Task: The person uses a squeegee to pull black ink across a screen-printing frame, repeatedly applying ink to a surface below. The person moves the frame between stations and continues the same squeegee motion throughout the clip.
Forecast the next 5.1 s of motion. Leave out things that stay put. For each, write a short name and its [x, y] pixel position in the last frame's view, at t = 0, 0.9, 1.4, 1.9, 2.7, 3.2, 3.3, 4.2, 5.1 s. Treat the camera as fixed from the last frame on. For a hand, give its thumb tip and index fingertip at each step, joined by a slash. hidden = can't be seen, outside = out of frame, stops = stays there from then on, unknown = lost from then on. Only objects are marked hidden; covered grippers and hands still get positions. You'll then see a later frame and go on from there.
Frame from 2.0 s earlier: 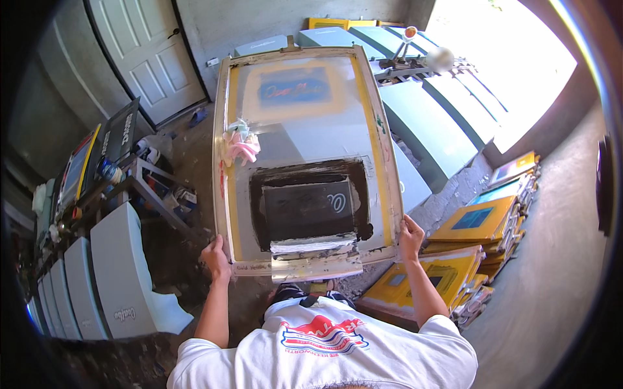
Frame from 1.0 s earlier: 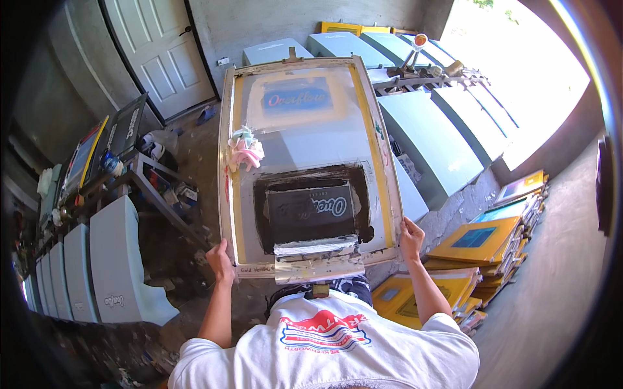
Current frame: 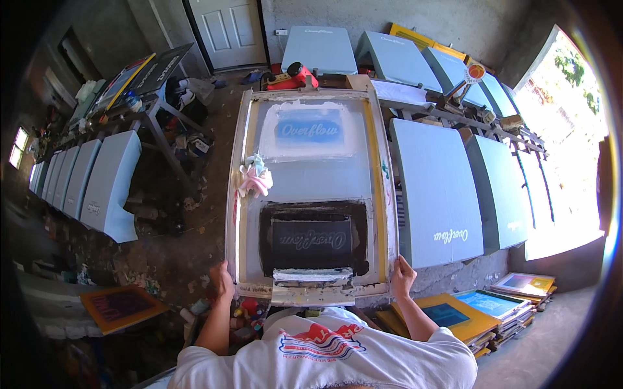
screen-printing frame: [311, 190] [299, 202] [306, 198] [309, 195] stops
wooden-handled squeegee: [312, 288] [294, 295] [304, 290] [308, 285] [307, 282] [306, 212] [306, 211] [303, 254] [306, 267]
left hand: [225, 262]/[227, 268] [209, 260]/[211, 271] [219, 259]/[221, 270] [229, 254]/[229, 264] [273, 293]/[282, 281] [273, 213]/[276, 208] [274, 211]/[276, 206] [273, 256]/[274, 251] [272, 266]/[276, 261]
right hand: [398, 261]/[401, 256] [380, 277]/[382, 272] [390, 270]/[391, 265] [390, 264]/[393, 259] [342, 292]/[334, 279] [338, 218]/[337, 213] [338, 216]/[336, 212] [336, 262]/[333, 253] [341, 273]/[338, 265]

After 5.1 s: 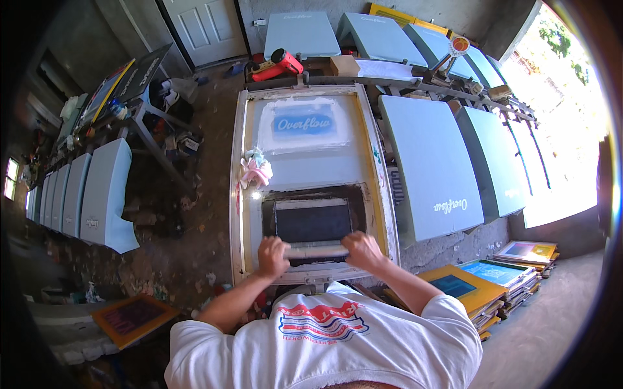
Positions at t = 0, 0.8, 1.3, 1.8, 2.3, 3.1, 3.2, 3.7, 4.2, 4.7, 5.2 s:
screen-printing frame: [310, 178] [310, 178] [310, 178] [310, 178] [309, 184] [341, 171] [334, 164] [438, 166] [452, 175] [450, 168] [449, 167]
wooden-handled squeegee: [316, 251] [314, 234] [319, 236] [320, 269] [319, 271] [354, 268] [347, 255] [455, 241] [466, 241] [465, 233] [462, 232]
left hand: [283, 253]/[287, 248] [280, 241]/[283, 235] [284, 241]/[288, 236] [255, 267]/[254, 254] [230, 248]/[235, 260] [260, 247]/[261, 262] [259, 233]/[260, 249] [391, 233]/[392, 245] [410, 233]/[411, 246] [413, 223]/[412, 235] [410, 223]/[408, 233]
right hand: [351, 252]/[347, 245] [349, 235]/[348, 230] [355, 239]/[353, 234] [362, 280]/[356, 262] [395, 245]/[393, 244] [426, 238]/[426, 234] [417, 227]/[417, 223] [493, 214]/[490, 213] [500, 217]/[497, 215] [497, 210]/[495, 209] [497, 208]/[494, 208]

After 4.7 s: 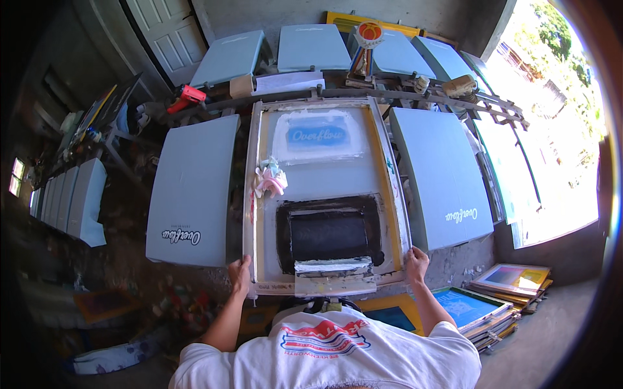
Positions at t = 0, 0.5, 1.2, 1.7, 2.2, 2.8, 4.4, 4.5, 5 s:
wooden-handled squeegee: [334, 278] [334, 276] [337, 276] [335, 253] [332, 242] [330, 236] [332, 261] [333, 275] [336, 280]
left hand: [247, 255]/[249, 267] [249, 254]/[252, 265] [268, 267]/[259, 256] [301, 257]/[306, 253] [302, 248]/[303, 243] [300, 241]/[301, 238] [299, 264]/[304, 258] [300, 285]/[308, 277] [253, 264]/[255, 270]
right hand: [410, 250]/[409, 247] [411, 246]/[408, 246] [379, 271]/[379, 257] [370, 255]/[368, 250] [362, 242]/[361, 238] [362, 238]/[360, 233] [368, 263]/[363, 255] [366, 283]/[360, 271] [409, 259]/[414, 247]

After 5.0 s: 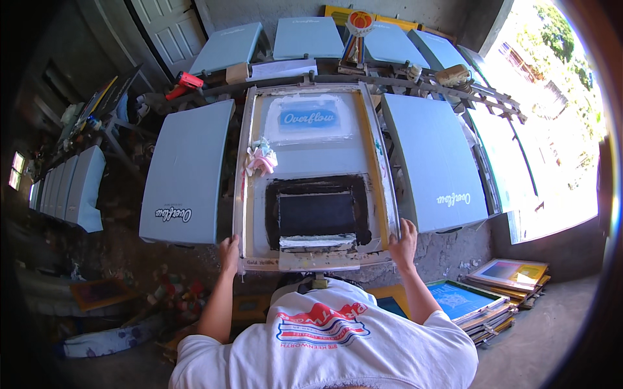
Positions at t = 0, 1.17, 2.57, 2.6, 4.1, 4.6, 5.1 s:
screen-printing frame: [313, 171] [341, 158] [354, 162] [354, 162] [360, 153] stops
wooden-handled squeegee: [318, 254] [339, 250] [350, 250] [350, 250] [356, 192] [354, 233] [352, 198]
left hand: [236, 235]/[239, 242] [253, 217]/[257, 224] [264, 223]/[263, 237] [264, 223]/[263, 237] [320, 192]/[327, 188] [320, 233]/[324, 228] [319, 199]/[325, 194]
right hand: [394, 234]/[400, 221] [422, 233]/[421, 228] [428, 231]/[425, 230] [428, 231]/[426, 230] [389, 198]/[387, 192] [386, 237]/[384, 232] [384, 202]/[383, 198]

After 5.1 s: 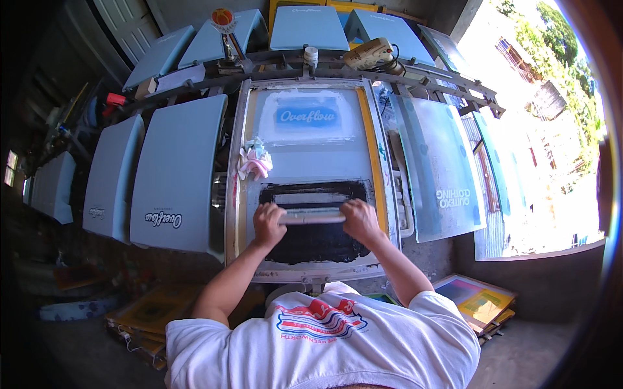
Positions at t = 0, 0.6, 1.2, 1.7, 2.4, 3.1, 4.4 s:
wooden-handled squeegee: [312, 216] [302, 191] [330, 191] [319, 262] [314, 265] [318, 229] [321, 252]
left hand: [277, 220]/[282, 215] [268, 195]/[272, 192] [298, 199]/[302, 195] [282, 260]/[286, 253] [281, 267]/[284, 260] [279, 234]/[285, 228] [230, 227]/[233, 240]
right hand: [348, 218]/[346, 214] [338, 191]/[336, 188] [366, 189]/[359, 183] [357, 262]/[353, 254] [352, 266]/[349, 260] [358, 232]/[354, 225] [402, 228]/[400, 222]

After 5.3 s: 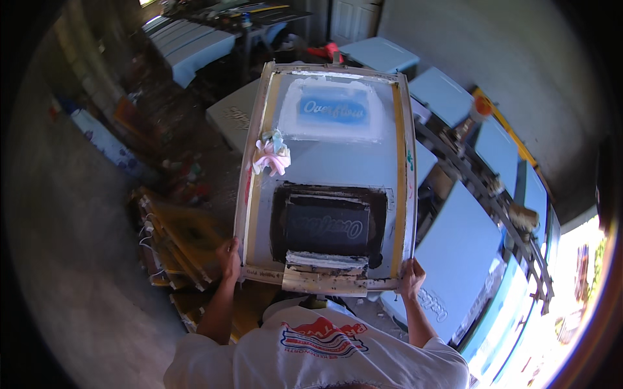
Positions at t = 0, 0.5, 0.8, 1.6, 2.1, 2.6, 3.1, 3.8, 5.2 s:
screen-printing frame: [329, 175] [246, 151] [232, 144] [225, 97] [219, 76] [231, 62] [202, 70] [102, 161] [61, 131]
wooden-handled squeegee: [326, 275] [277, 243] [264, 227] [228, 163] [207, 133] [209, 111] [177, 117] [97, 195] [52, 171]
left hand: [231, 237]/[233, 239] [192, 240]/[198, 247] [184, 234]/[190, 243] [167, 161]/[170, 166] [162, 126]/[164, 131] [171, 101]/[173, 105] [153, 104]/[155, 105] [89, 181]/[89, 183] [51, 157]/[52, 158]
right hand: [410, 259]/[406, 257] [359, 199]/[360, 207] [340, 178]/[341, 188] [303, 134]/[305, 143] [272, 114]/[273, 120] [268, 102]/[273, 104] [222, 111]/[228, 113] [109, 198]/[113, 196] [57, 169]/[61, 167]

